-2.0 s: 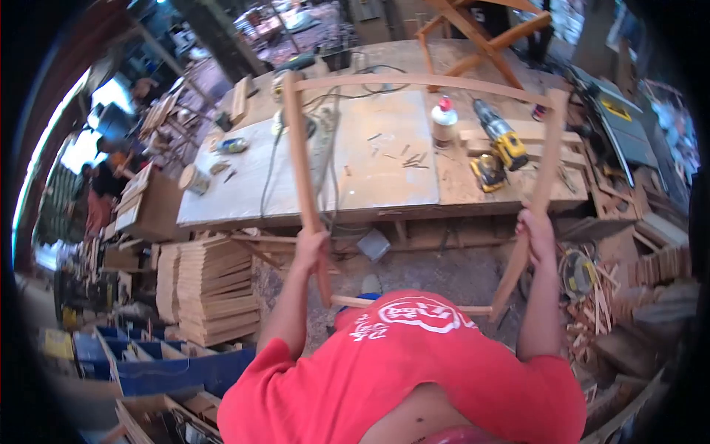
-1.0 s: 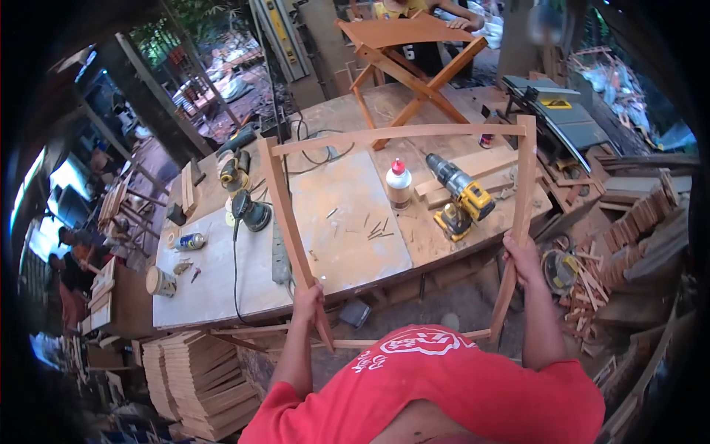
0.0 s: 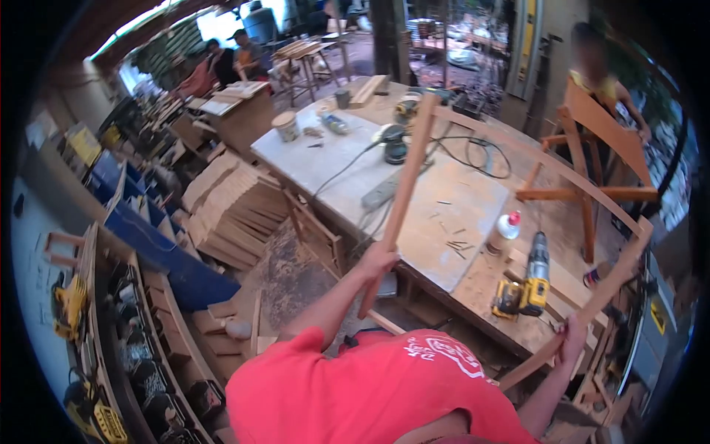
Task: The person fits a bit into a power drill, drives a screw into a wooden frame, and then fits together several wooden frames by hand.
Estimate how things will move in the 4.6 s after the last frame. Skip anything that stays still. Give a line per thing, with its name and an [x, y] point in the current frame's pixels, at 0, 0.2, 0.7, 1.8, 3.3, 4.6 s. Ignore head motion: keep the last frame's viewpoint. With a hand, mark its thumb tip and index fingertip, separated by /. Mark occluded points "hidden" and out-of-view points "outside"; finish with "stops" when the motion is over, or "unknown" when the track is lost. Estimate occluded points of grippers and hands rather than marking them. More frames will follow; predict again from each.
larger wooden frame with curved sides: [499, 244] [480, 232] [454, 227] [450, 299] [333, 264] [410, 156]
smaller wooden frame with curved sides: [314, 233] [314, 233] [314, 233] [314, 233] [259, 243] [193, 112]
left hand: [397, 256]/[394, 258] [385, 244]/[383, 244] [364, 232]/[363, 232] [350, 292]/[357, 286] [250, 236]/[252, 244] [167, 171]/[182, 171]
right hand: [572, 315]/[571, 316] [566, 310]/[566, 312] [538, 300]/[539, 302] [522, 332]/[528, 331] [362, 274]/[370, 269] [456, 259]/[466, 264]

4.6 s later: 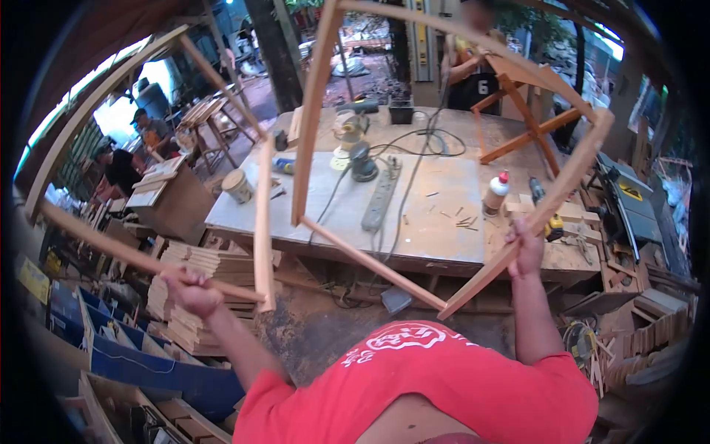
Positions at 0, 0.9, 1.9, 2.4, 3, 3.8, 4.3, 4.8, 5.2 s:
larger wooden frame with curved sides: [438, 155] [415, 109] [330, 114] [339, 118] [356, 115] [298, 103] [286, 101] [283, 104] [290, 105]
smaller wooden frame with curved sides: [166, 183] [226, 132] [236, 128] [247, 133] [260, 135] [180, 160] [187, 158] [177, 160] [182, 163]
left hand: [158, 275]/[178, 268] [214, 172]/[227, 177] [231, 168]/[240, 173] [241, 184]/[252, 187] [245, 176]/[249, 183] [140, 237]/[150, 238] [133, 249]/[146, 251] [118, 239]/[130, 242] [123, 239]/[135, 240]
right hand: [520, 218]/[524, 218] [470, 144]/[479, 148] [351, 155]/[362, 158] [360, 164]/[377, 160] [381, 160]/[396, 150] [314, 124]/[329, 114] [303, 127]/[316, 118] [300, 119]/[313, 111] [308, 114]/[322, 106]

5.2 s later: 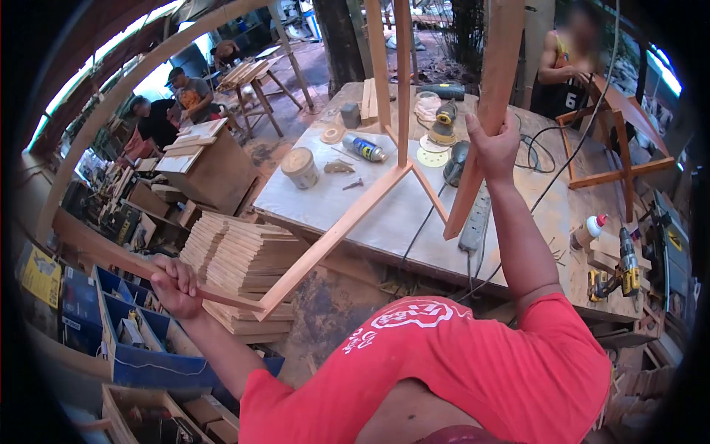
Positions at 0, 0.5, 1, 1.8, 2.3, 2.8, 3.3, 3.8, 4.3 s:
larger wooden frame with curved sides: [438, 94] [440, 95] [429, 104] [429, 105] [431, 103] [441, 105] [513, 129] [503, 131] [506, 131]
smaller wooden frame with curved sides: [244, 150] [278, 146] [268, 160] [267, 142] [260, 141] [261, 145] [303, 142] [345, 127] [341, 126]
left hand: [153, 283]/[171, 274] [197, 251]/[213, 249] [204, 267]/[219, 263] [215, 251]/[231, 248] [201, 266]/[215, 258] [206, 269]/[219, 264] [259, 223]/[269, 228] [318, 163]/[325, 175] [314, 165]/[321, 168]
right hand: [468, 117]/[484, 110] [458, 133]/[475, 125] [447, 136]/[464, 127] [447, 139]/[463, 133] [453, 136]/[470, 128] [467, 137]/[481, 129] [545, 177]/[559, 173] [531, 219]/[546, 211] [547, 207]/[561, 198]

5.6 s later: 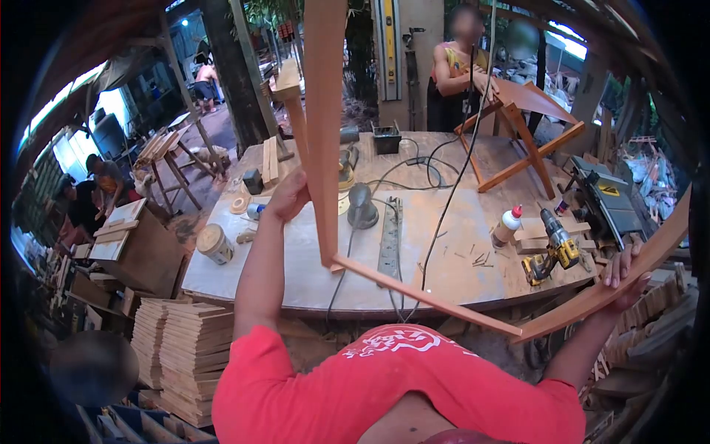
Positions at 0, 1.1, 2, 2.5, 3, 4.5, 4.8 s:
larger wooden frame with curved sides: [488, 155] [399, 186] [344, 190] [290, 188] [276, 189] [285, 181] [265, 180]
smaller wooden frame with curved sides: [308, 161] [295, 176] [296, 169] [284, 159] [282, 165] [283, 178] [272, 171]
left hand: [305, 168]/[321, 169] [246, 176]/[254, 168] [287, 148]/[299, 161] [265, 115]/[277, 131] [269, 119]/[279, 134] [259, 127]/[275, 143] [241, 142]/[260, 157]
right hand: [647, 277]/[634, 249] [525, 260]/[514, 242] [420, 215]/[424, 207] [357, 194]/[369, 194] [323, 212]/[343, 196] [345, 214]/[359, 205] [331, 226]/[345, 211]

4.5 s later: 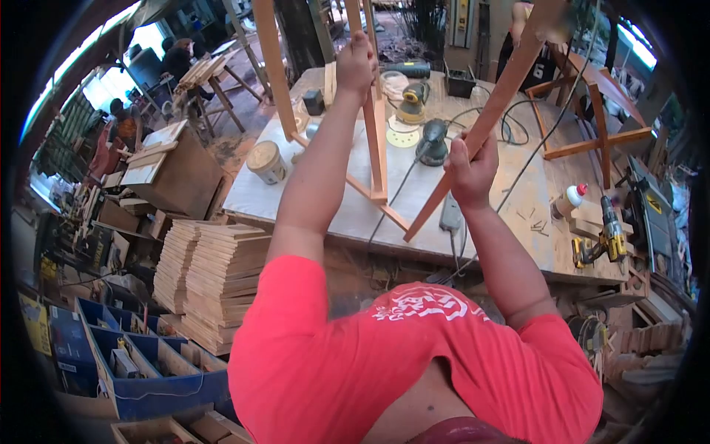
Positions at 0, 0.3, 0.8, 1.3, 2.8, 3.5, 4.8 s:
larger wooden frame with curved sides: [388, 94] [370, 87] [383, 88] [382, 115] [425, 131] [454, 173] [414, 157]
smaller wooden frame with curved sides: [372, 94] [361, 86] [361, 82] [367, 95] [415, 125] [432, 149] [415, 144]
left hand: [359, 33]/[372, 55] [336, 46]/[353, 66] [343, 45]/[357, 68] [352, 40]/[363, 61] [477, 122]/[467, 122] [486, 192]/[483, 185] [339, 179]/[332, 163]
right hand: [454, 143]/[465, 137] [449, 151]/[456, 139] [484, 138]/[480, 136] [478, 106]/[477, 114] [515, 178]/[506, 177] [524, 217]/[515, 221] [478, 206]/[470, 209]

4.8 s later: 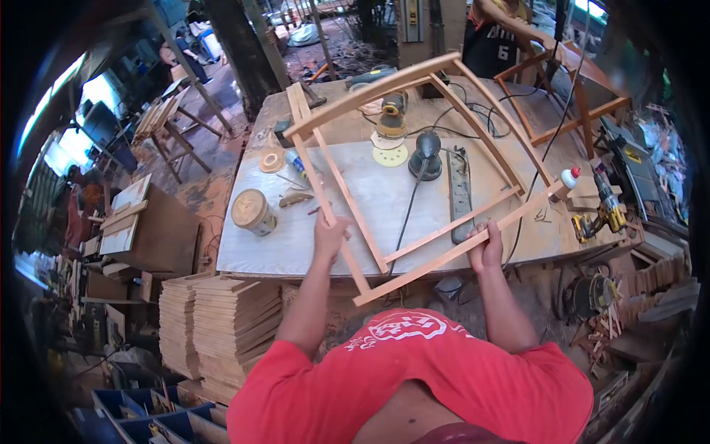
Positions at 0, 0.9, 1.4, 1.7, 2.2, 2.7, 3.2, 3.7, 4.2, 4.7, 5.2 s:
larger wooden frame with curved sides: [422, 183] [404, 160] [416, 177] [428, 187] [425, 181] [424, 181] [436, 170] [445, 177] [458, 183] [461, 179] [456, 155]
left hand: [345, 221]/[331, 204] [285, 123]/[270, 102] [370, 210]/[358, 200] [368, 213]/[361, 207] [373, 213]/[362, 205] [372, 207]/[360, 209] [369, 195]/[365, 202] [356, 191]/[354, 183] [361, 198]/[362, 200] [341, 211]/[360, 218] [374, 231]/[366, 221]
right hand: [494, 220]/[486, 224] [503, 211]/[499, 223] [472, 233]/[462, 247] [465, 237]/[456, 245] [463, 245]/[454, 253] [498, 167]/[505, 157] [525, 153]/[527, 150] [553, 163]/[542, 149] [573, 198]/[573, 174] [577, 126]/[567, 120] [573, 99]/[567, 96]

